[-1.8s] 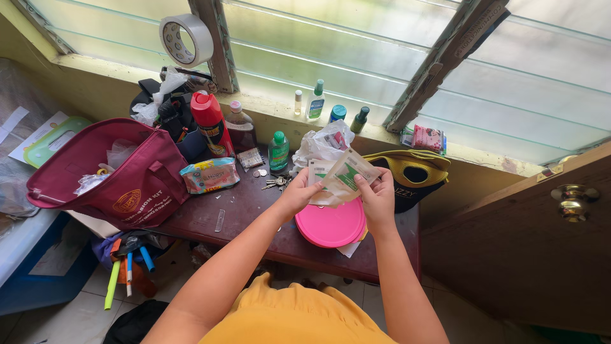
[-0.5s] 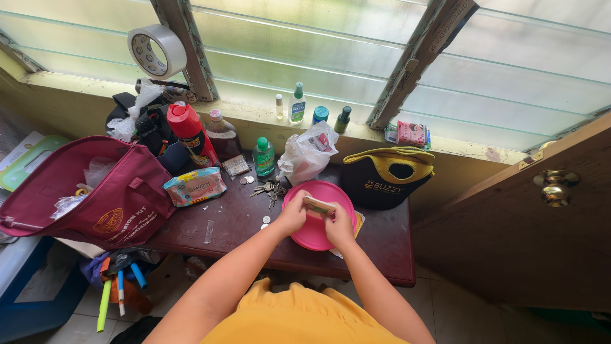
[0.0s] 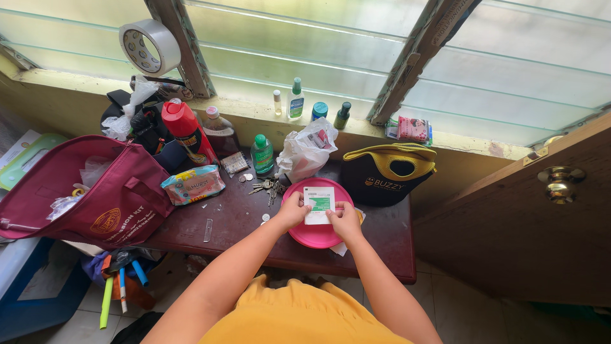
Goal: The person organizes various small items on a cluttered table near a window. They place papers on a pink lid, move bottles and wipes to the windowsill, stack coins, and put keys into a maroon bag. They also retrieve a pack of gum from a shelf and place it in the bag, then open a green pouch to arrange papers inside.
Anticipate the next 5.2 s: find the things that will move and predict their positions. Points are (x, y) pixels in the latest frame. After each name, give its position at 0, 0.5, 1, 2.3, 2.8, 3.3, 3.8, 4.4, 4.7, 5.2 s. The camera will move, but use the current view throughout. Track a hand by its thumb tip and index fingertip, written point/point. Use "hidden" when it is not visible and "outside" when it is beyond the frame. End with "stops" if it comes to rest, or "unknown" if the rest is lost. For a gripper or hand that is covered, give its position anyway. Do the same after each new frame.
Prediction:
white and green sachets: (319, 204) (321, 209) (320, 208) (351, 230) stops
round pink lidded container: (318, 220) (318, 220) (318, 220) (367, 235) (346, 224) (296, 209) (299, 210) (341, 225) stops
yellow and white papers: (360, 218) (360, 218) (360, 218) hidden hidden (343, 228) (347, 225) (369, 213) (360, 219) (356, 194)
left hand: (310, 207)/(307, 200) (304, 213)/(302, 203) (310, 216)/(302, 195) (333, 230)/(328, 221) (309, 218)/(310, 212) (263, 215)/(261, 210) (268, 215)/(265, 208) (309, 219)/(308, 212) (311, 214)/(303, 202) (333, 190)/(328, 184)
right hand: (328, 212)/(334, 206) (325, 217)/(335, 214) (327, 213)/(334, 207) (402, 236)/(404, 238) (392, 224)/(382, 223) (348, 222)/(367, 213) (357, 215)/(369, 209) (369, 200)/(371, 190) (358, 209)/(362, 199) (350, 200)/(352, 194)

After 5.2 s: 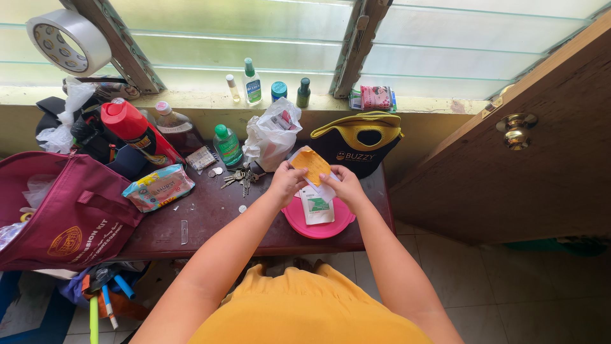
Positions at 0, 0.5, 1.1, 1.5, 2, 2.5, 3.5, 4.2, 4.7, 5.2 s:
round pink lidded container: (318, 210) (318, 210) (318, 210) (318, 210) (319, 202) (347, 207) (346, 212) stops
yellow and white papers: (313, 168) (323, 152) (321, 184) (322, 189) (339, 194) stops
white Mercury Drug plastic bag: (272, 135) (272, 135) (272, 135) (272, 135) (272, 135) (272, 135) (269, 132) (254, 123) (241, 82) (248, 92)
left hand: (305, 169)/(300, 164) (308, 162)/(304, 132) (304, 192)/(304, 171) (300, 202)/(298, 174) (285, 196)/(280, 171) (311, 209)/(311, 191) (257, 162)/(255, 155) (259, 131)/(244, 107) (201, 69)/(228, 69) (199, 75)/(233, 75)
right hand: (322, 177)/(325, 170) (344, 149)/(348, 141) (344, 184)/(344, 170) (345, 194)/(347, 181) (352, 196)/(359, 188) (379, 201)/(385, 193) (281, 143)/(287, 115) (231, 79)/(235, 77) (257, 60)/(252, 61) (285, 66)/(271, 78)

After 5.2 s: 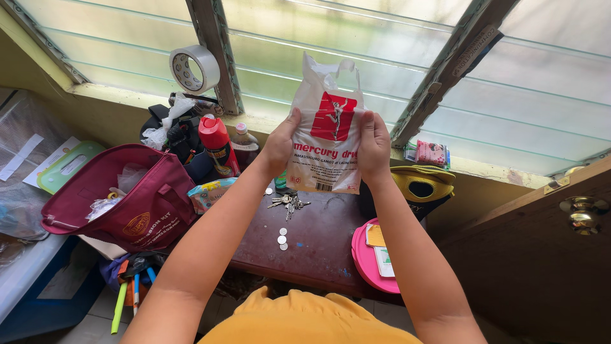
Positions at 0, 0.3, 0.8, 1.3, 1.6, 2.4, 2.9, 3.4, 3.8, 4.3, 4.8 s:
white Mercury Drug plastic bag: (327, 129) (324, 136) (318, 159) (316, 169) (321, 171) (407, 194) (416, 208) (409, 205) (408, 203) (410, 204) (416, 205)
left hand: (295, 109)/(320, 113) (294, 116)/(319, 119) (297, 131)/(312, 133) (295, 137)/(310, 138) (296, 134)/(310, 134) (393, 205)/(394, 181) (403, 216)/(401, 204) (395, 212)/(394, 196) (395, 210)/(393, 195) (399, 190)/(396, 186) (393, 186)/(390, 180)
right hand: (370, 114)/(354, 122) (367, 121)/(351, 126) (345, 146)/(353, 123) (350, 154)/(349, 141) (365, 159)/(362, 135) (438, 197)/(431, 185) (453, 211)/(443, 207) (439, 206)/(432, 204) (439, 204)/(430, 202) (443, 200)/(439, 199) (456, 197)/(468, 187)

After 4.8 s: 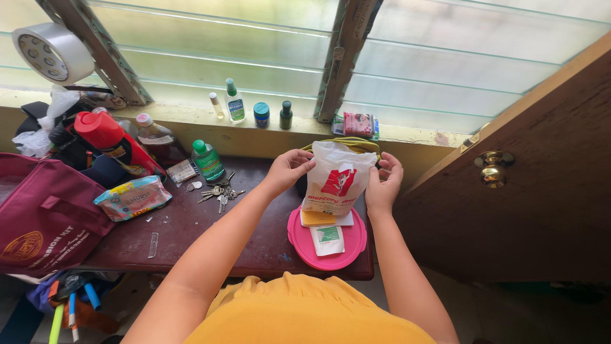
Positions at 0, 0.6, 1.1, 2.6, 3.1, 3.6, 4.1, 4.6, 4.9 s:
white Mercury Drug plastic bag: (338, 179) (325, 173) stops
green rubbing alcohol bottle: (207, 161) (207, 161) (197, 161) (173, 88) stops
pack of wet wipes: (133, 199) (133, 199) (133, 199) (133, 199) (133, 199) (158, 200) (197, 158) (297, 107) (322, 113)
left hand: (312, 163)/(311, 157) (200, 167)/(203, 164) (144, 168)/(146, 163) (165, 216)/(162, 206) (162, 252)/(168, 230) (148, 206)/(149, 193) (189, 163)/(190, 147) (235, 151)/(236, 131) (239, 152)/(241, 135)
right hand: (371, 166)/(381, 155) (231, 152)/(226, 148) (198, 153)/(192, 139) (183, 161)/(179, 158) (200, 192)/(199, 190) (187, 194)/(184, 169) (219, 161)/(223, 146) (316, 114)/(324, 99) (341, 117)/(351, 104)

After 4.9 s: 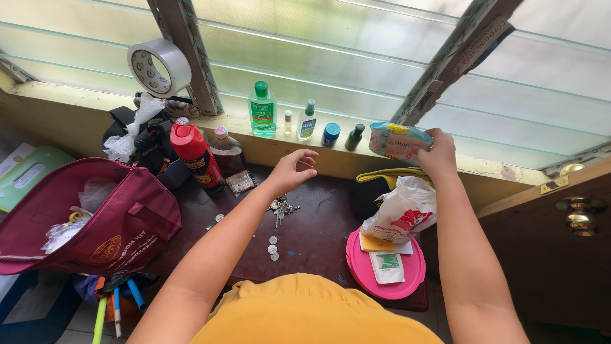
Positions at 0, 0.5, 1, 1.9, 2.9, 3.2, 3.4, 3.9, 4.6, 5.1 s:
pack of wet wipes: (399, 142) (377, 137) (381, 134) stops
small roll-on vial with white cap: (287, 123) (287, 123) (287, 123) (287, 123) (294, 110) hidden hidden hidden hidden (296, 136)
small dark green bottle: (354, 137) (354, 137) (342, 135) (337, 127) stops
small blue jar with teal lid: (330, 135) (330, 135) (330, 135) (322, 128) stops
left hand: (314, 174)/(316, 157) (299, 176)/(299, 161) (315, 196)/(314, 175) (283, 177)/(281, 162) (299, 120)/(298, 108) (289, 129)/(293, 119) (283, 129)/(287, 124) (282, 153)/(284, 126) (275, 140)/(289, 130) (285, 141)/(285, 140)
right hand: (416, 147)/(427, 135) (390, 145)/(405, 130) (334, 147)/(342, 116) (337, 133)/(342, 102) (353, 137)/(361, 112) (351, 138)/(360, 112) (352, 140)/(360, 114) (346, 151)/(352, 129) (333, 149)/(337, 127) (311, 137)/(306, 138)

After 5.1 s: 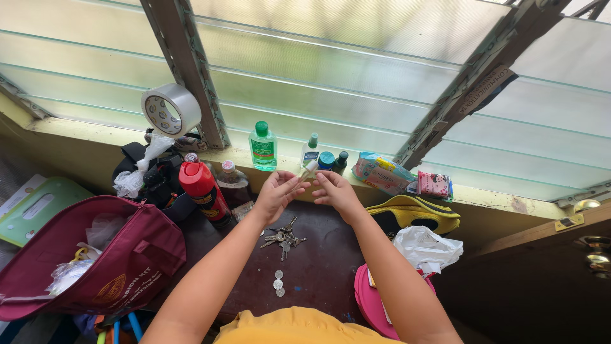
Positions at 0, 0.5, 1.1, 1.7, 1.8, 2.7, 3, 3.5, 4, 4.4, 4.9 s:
green rubbing alcohol bottle: (264, 147) (263, 145) (293, 155) (290, 144) stops
small roll-on vial with white cap: (305, 173) (348, 169) (355, 171) stops
silver coin: (279, 274) (279, 274) (279, 274) (279, 274) (279, 274) (279, 274) (279, 274) (279, 277) (282, 288) hidden hidden
silver coin: (260, 230) (260, 230) (260, 230) (260, 230) (260, 230) (260, 232) (247, 242) (226, 258) hidden hidden hidden
silver coin: (254, 232) (254, 232) (254, 232) (254, 232) (254, 232) hidden hidden (219, 262) hidden hidden hidden
left hand: (294, 179)/(293, 177) (267, 155)/(246, 131) (301, 166)/(289, 143) (295, 155)/(273, 130) (292, 157)/(269, 131) (257, 241)/(264, 231) (260, 256)/(259, 250) (234, 262)/(231, 253) (228, 255)/(227, 246) (236, 258)/(232, 249) (276, 246)/(279, 249)
right hand: (321, 175)/(315, 174) (345, 162)/(358, 160) (347, 170)/(359, 162) (355, 166)/(363, 154) (354, 166)/(362, 154) (319, 237)/(321, 226) (307, 262)/(308, 251) (278, 281)/(282, 273) (280, 292)/(281, 283) (279, 307)/(281, 296) (271, 262)/(279, 254)

